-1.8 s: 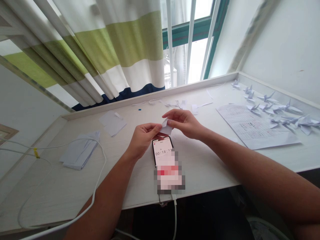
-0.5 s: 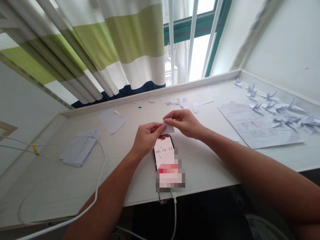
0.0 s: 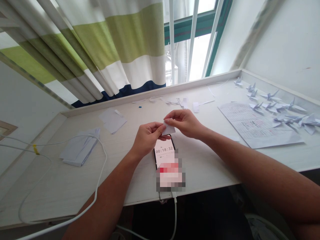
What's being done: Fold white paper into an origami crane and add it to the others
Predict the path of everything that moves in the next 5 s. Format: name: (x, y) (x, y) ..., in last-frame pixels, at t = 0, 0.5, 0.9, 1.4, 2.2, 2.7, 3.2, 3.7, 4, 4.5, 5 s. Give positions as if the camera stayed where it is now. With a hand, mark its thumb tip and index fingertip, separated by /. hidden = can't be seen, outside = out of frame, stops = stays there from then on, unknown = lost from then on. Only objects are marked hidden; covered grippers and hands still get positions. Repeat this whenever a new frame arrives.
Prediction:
left hand: (170, 125)/(169, 126) (171, 125)/(170, 126) (171, 126)/(171, 128) (173, 130)/(171, 130) (172, 129)/(169, 128) (171, 126)/(170, 132) (168, 123)/(170, 132) (170, 127)/(169, 135) (171, 129)/(168, 133) (171, 126)/(171, 131) (170, 125)/(170, 129)
right hand: (164, 121)/(165, 123) (163, 121)/(165, 125) (165, 118)/(167, 121) (165, 119)/(167, 123) (167, 115)/(169, 118) (167, 114)/(168, 118) (167, 115)/(169, 118) (166, 118)/(167, 121) (166, 117)/(167, 120) (165, 118)/(166, 121) (163, 122)/(163, 121)

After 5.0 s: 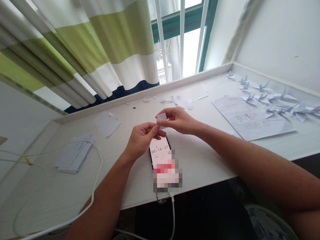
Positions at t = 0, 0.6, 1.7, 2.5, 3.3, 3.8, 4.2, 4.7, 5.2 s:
small folded white paper: (162, 121) (163, 122) (162, 125) (154, 122) (154, 124) (153, 124) (153, 124) (152, 118) (154, 118)
left hand: (162, 124)/(164, 128) (164, 126)/(166, 128) (162, 124)/(163, 125) (154, 118)/(156, 122) (151, 117)/(154, 121) (152, 117)/(154, 122) (150, 116)/(153, 123) (151, 116)/(154, 122) (155, 117)/(157, 124)
right hand: (156, 122)/(156, 120) (156, 124)/(159, 125) (157, 117)/(157, 121) (155, 122)/(161, 126) (154, 124)/(159, 127) (152, 124)/(158, 127) (152, 125)/(158, 127) (159, 117)/(154, 109) (155, 120)/(157, 122)

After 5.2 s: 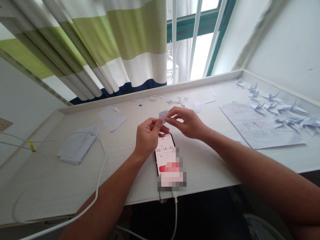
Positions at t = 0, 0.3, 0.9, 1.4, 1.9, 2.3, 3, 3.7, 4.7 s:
left hand: (165, 116)/(165, 123) (167, 117)/(167, 122) (170, 120)/(168, 125) (170, 120)/(169, 126) (169, 119)/(167, 123) (169, 119)/(168, 125) (171, 119)/(168, 126) (172, 122)/(173, 123) (170, 120)/(170, 126)
right hand: (165, 119)/(166, 121) (165, 117)/(168, 118) (166, 116)/(170, 113) (167, 115)/(170, 111) (165, 117)/(168, 123) (166, 113)/(169, 125) (166, 114)/(169, 125) (168, 112)/(172, 124) (165, 116)/(168, 124)

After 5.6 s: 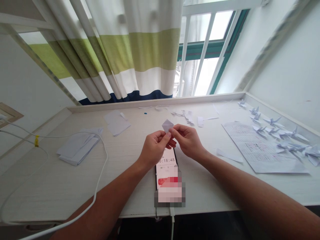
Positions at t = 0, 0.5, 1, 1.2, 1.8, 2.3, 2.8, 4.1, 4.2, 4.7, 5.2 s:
small folded white paper: (168, 126) (170, 125) (170, 125) (170, 125) (170, 126) (170, 125) (171, 124) (170, 125) (170, 124) (172, 123) (174, 121)
left hand: (174, 132)/(174, 139) (170, 130)/(174, 138) (176, 132)/(175, 137) (176, 134)/(175, 139) (178, 137)/(175, 138) (175, 132)/(174, 136) (176, 134)/(175, 137) (176, 134)/(176, 139) (176, 134)/(175, 139) (176, 133)/(176, 137) (173, 132)/(168, 130)
right hand: (168, 128)/(170, 135) (170, 126)/(171, 133) (170, 126)/(172, 133) (170, 126)/(172, 133) (170, 127)/(172, 134) (171, 126)/(172, 133) (171, 126)/(173, 133) (170, 126)/(171, 134) (170, 126)/(172, 133) (171, 125)/(173, 132) (173, 122)/(171, 127)

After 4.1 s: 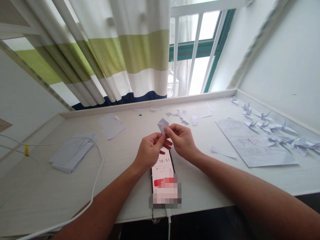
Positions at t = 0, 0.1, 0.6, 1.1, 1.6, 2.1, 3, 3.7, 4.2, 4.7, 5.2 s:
small folded white paper: (163, 125) (163, 125) (165, 124) (167, 121) (168, 123) (172, 122) (168, 126) (168, 127) (164, 127) (161, 131) (161, 132)
left hand: (169, 134)/(170, 139) (169, 134)/(169, 139) (169, 133)/(170, 137) (166, 132)/(162, 130) (163, 133)/(163, 132) (163, 134)/(162, 134) (166, 132)/(168, 138) (169, 133)/(168, 136) (167, 133)/(163, 132) (162, 130)/(159, 129) (159, 133)/(156, 129)
right hand: (162, 127)/(165, 134) (163, 126)/(165, 134) (164, 125)/(166, 132) (166, 122)/(165, 127) (163, 126)/(163, 131) (168, 122)/(169, 127) (164, 128)/(165, 134) (163, 128)/(167, 135) (164, 128)/(166, 124) (161, 132)/(164, 132) (162, 130)/(166, 129)

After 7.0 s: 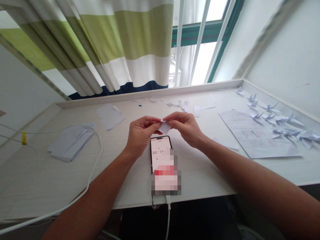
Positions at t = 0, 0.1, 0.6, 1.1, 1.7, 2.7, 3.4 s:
right hand: (165, 120)/(164, 121) (164, 119)/(164, 121) (163, 121)/(166, 116) (162, 121)/(163, 121) (163, 120)/(161, 121) (162, 121)/(163, 123) (168, 120)/(163, 114)

